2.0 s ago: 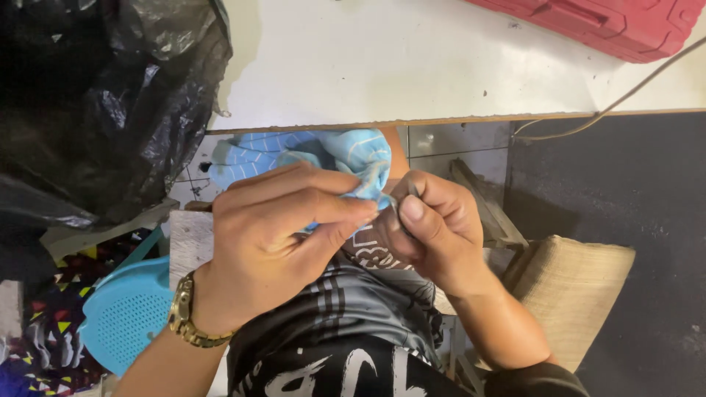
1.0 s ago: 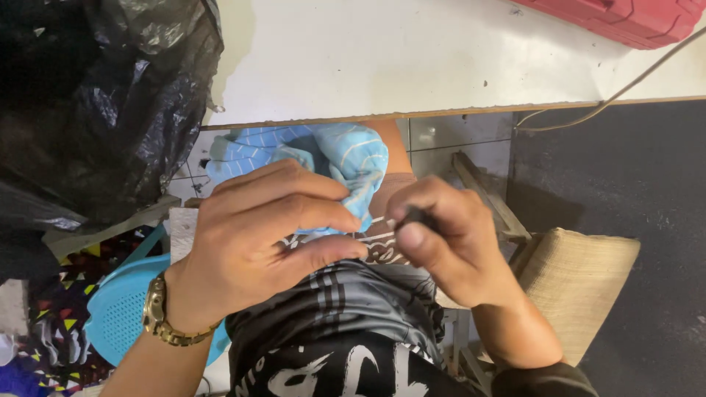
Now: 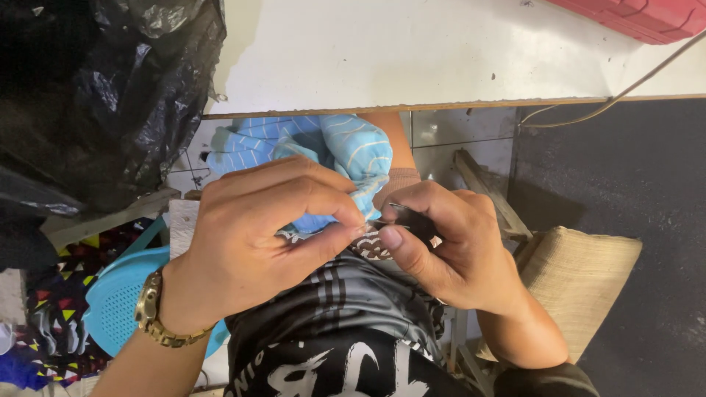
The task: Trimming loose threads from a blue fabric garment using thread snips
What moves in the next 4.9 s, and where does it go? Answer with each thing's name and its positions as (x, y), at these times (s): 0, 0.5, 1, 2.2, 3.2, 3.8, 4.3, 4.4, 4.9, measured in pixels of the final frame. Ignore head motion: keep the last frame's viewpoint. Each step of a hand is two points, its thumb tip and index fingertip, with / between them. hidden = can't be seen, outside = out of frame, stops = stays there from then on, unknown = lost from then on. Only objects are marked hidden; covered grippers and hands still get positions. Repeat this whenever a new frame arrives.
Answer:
light blue striped garment: (331, 152) (331, 153) (334, 150) (328, 161) (324, 170) (329, 166) stops
black thread snips: (410, 221) (413, 215) (399, 217) (487, 225) (392, 242) (395, 234) (411, 229) (405, 229) (400, 235)
left hand: (364, 215)/(352, 222) (368, 216)/(355, 224) (363, 213)/(357, 215) (367, 237)/(365, 240) (341, 236)/(324, 245) (345, 235)/(327, 237) (349, 238)/(330, 238) (349, 236)/(333, 236) (349, 230)/(333, 234)
right hand: (388, 234)/(390, 219) (394, 227)/(401, 224) (381, 232)/(374, 215) (518, 187)/(483, 215) (381, 249)/(379, 258) (384, 241)/(382, 253) (401, 236)/(396, 241) (396, 237)/(391, 244) (391, 250)/(389, 246)

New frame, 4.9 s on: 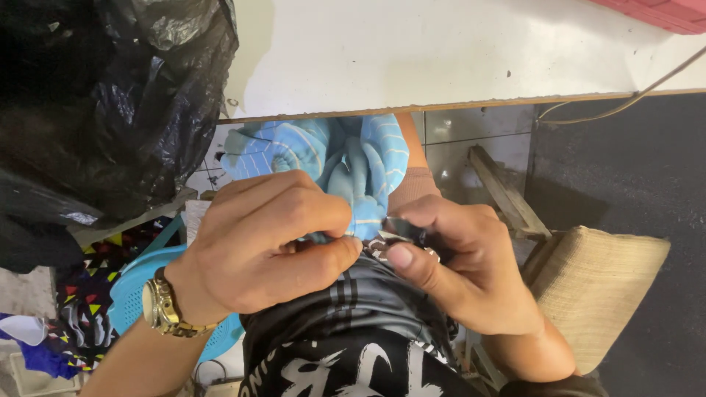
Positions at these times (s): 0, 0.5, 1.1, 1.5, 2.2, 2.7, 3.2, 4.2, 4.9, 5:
light blue striped garment: (334, 162) (332, 163) (334, 163) (339, 161) (337, 159) (336, 149) (313, 153) (319, 152) (336, 147) (346, 148)
black thread snips: (408, 234) (408, 235) (409, 232) (414, 228) (431, 222) (498, 207) (366, 204) (371, 190) (426, 265) (406, 252)
left hand: (355, 229)/(339, 232) (353, 230)/(336, 236) (355, 227)/(334, 235) (359, 230)/(358, 252) (358, 221)/(351, 218) (361, 190)/(366, 178) (318, 189)/(336, 204) (340, 158)/(347, 166) (383, 193)/(398, 187) (384, 197)/(398, 193)
right hand: (398, 248)/(397, 244) (385, 248)/(384, 238) (380, 242)/(389, 235) (392, 240)/(404, 243) (388, 226)/(389, 210) (437, 199)/(432, 197) (328, 206)/(346, 224) (333, 183)/(353, 211) (445, 248)/(402, 257) (425, 240)/(382, 254)

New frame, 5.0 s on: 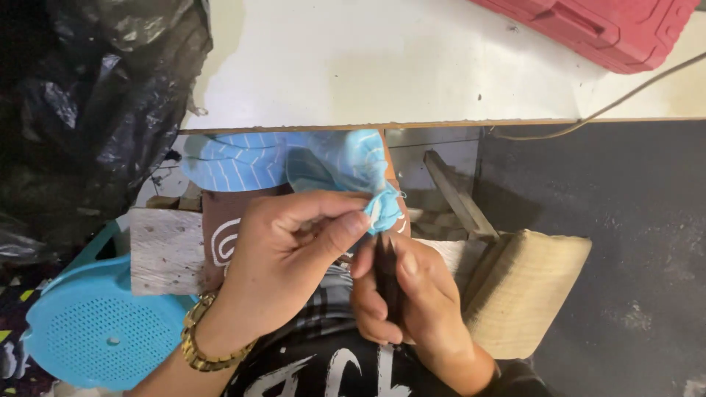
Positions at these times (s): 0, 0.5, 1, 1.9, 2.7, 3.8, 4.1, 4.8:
light blue striped garment: (325, 168) (325, 167) (324, 168) (321, 178) stops
black thread snips: (386, 273) (381, 263) (381, 265) (454, 255) (459, 251) (405, 262) (400, 257) (422, 248)
left hand: (365, 219)/(377, 214) (360, 223)/(361, 228) (359, 227)/(361, 231) (356, 253)/(363, 249) (364, 274)/(357, 260) (351, 253)/(364, 217) (353, 253)/(363, 215) (363, 251)/(365, 234)
right hand: (407, 262)/(361, 274) (394, 241)/(353, 263) (393, 248)/(355, 269) (420, 275)/(415, 252) (451, 268)/(417, 251) (392, 270)/(384, 263) (393, 265)/(384, 260) (411, 252)/(403, 250)

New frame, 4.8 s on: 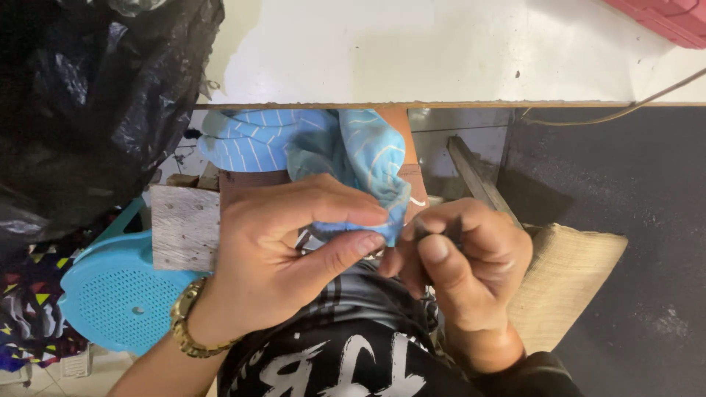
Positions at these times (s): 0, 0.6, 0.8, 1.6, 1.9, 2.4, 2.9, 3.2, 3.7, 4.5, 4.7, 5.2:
light blue striped garment: (331, 158) (340, 174) (344, 173) (347, 169) (344, 170) (340, 154) (336, 160) (335, 145) (336, 150) (322, 170) (344, 198) (334, 163)
black thread snips: (443, 236) (464, 212) (471, 212) (474, 196) (469, 200) (515, 179) (407, 206) (412, 203) (407, 209) (391, 212) (492, 206) (363, 217)
left hand: (378, 237)/(381, 218) (309, 231)/(327, 240) (341, 256)/(353, 244) (360, 228)/(368, 225) (361, 217)/(354, 220) (384, 222)/(386, 216) (333, 196)/(332, 204) (360, 216)/(371, 191) (355, 193)/(362, 194) (339, 264)/(341, 240) (332, 284)/(352, 249) (325, 198)/(330, 187)
right hand: (431, 240)/(422, 237) (416, 227)/(415, 222) (430, 227)/(428, 222) (439, 213)/(437, 207) (433, 213)/(428, 208) (471, 169)/(468, 188) (359, 203)/(365, 208) (369, 210)/(378, 220) (368, 218)/(386, 231) (363, 229)/(360, 213) (443, 229)/(437, 216) (331, 210)/(347, 220)

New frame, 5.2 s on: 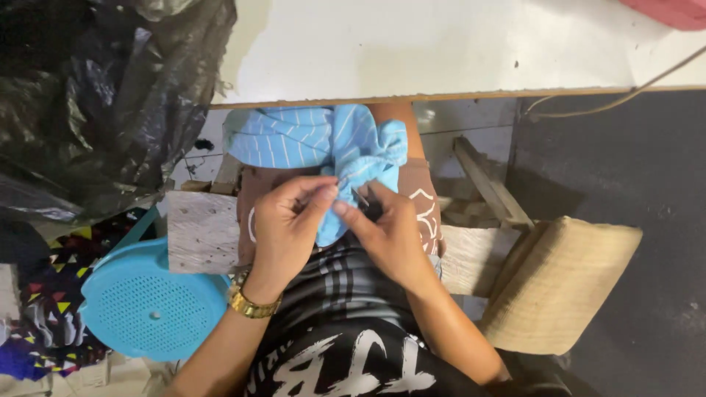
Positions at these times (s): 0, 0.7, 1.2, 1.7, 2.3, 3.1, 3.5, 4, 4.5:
light blue striped garment: (340, 154) (360, 143) (348, 132) (354, 148) (347, 126) (342, 142) (341, 142) (344, 193) (355, 228)
black thread snips: (370, 206) (405, 180) (390, 182) (397, 196) (393, 199) (409, 199) (409, 195) (410, 274) (458, 283)
left hand: (332, 188)/(337, 177) (365, 172)/(371, 170) (355, 157)/(358, 156) (361, 173)/(366, 177) (360, 146)/(362, 155) (349, 185)/(378, 176) (369, 174)/(377, 172) (381, 243)/(382, 240) (371, 310)/(385, 261)
right hand: (338, 199)/(354, 210) (379, 184)/(382, 202) (361, 170)/(385, 205) (384, 189)/(390, 221) (358, 185)/(382, 220) (379, 192)/(394, 216) (378, 181)/(386, 212) (376, 265)/(402, 286) (425, 282)/(427, 289)

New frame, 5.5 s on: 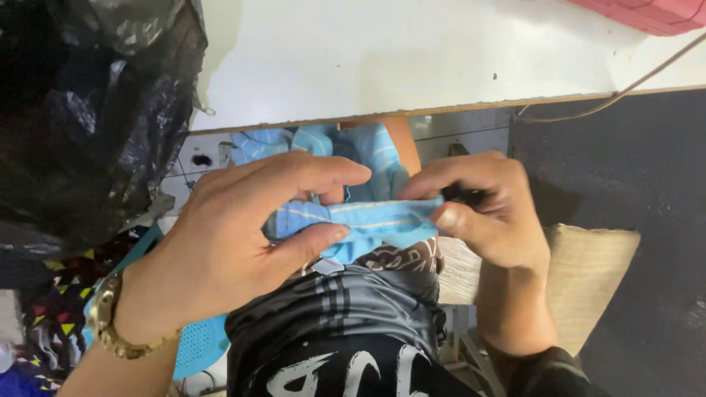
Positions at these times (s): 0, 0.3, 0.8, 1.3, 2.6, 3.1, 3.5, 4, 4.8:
light blue striped garment: (353, 204) (353, 199) (354, 194) (347, 174) (365, 203) (376, 200) (378, 198) (391, 250) (352, 225)
black thread snips: (463, 196) (473, 231) (485, 222) (463, 239) (498, 238) (493, 236) (490, 219) (438, 276) (518, 226)
left hand: (338, 227)/(356, 173) (329, 224)/(322, 163) (321, 248)/(327, 200) (399, 259)/(403, 214) (377, 275)/(395, 240) (399, 265)/(396, 251) (383, 261)/(375, 254) (363, 303)/(358, 288) (314, 253)/(300, 251)
right hand: (431, 218)/(407, 201) (425, 248)/(454, 259) (446, 237)/(464, 245) (417, 269)/(415, 256) (452, 264)/(436, 261) (447, 261)/(434, 253) (438, 240)/(431, 219) (374, 284)/(391, 222) (456, 233)/(450, 232)

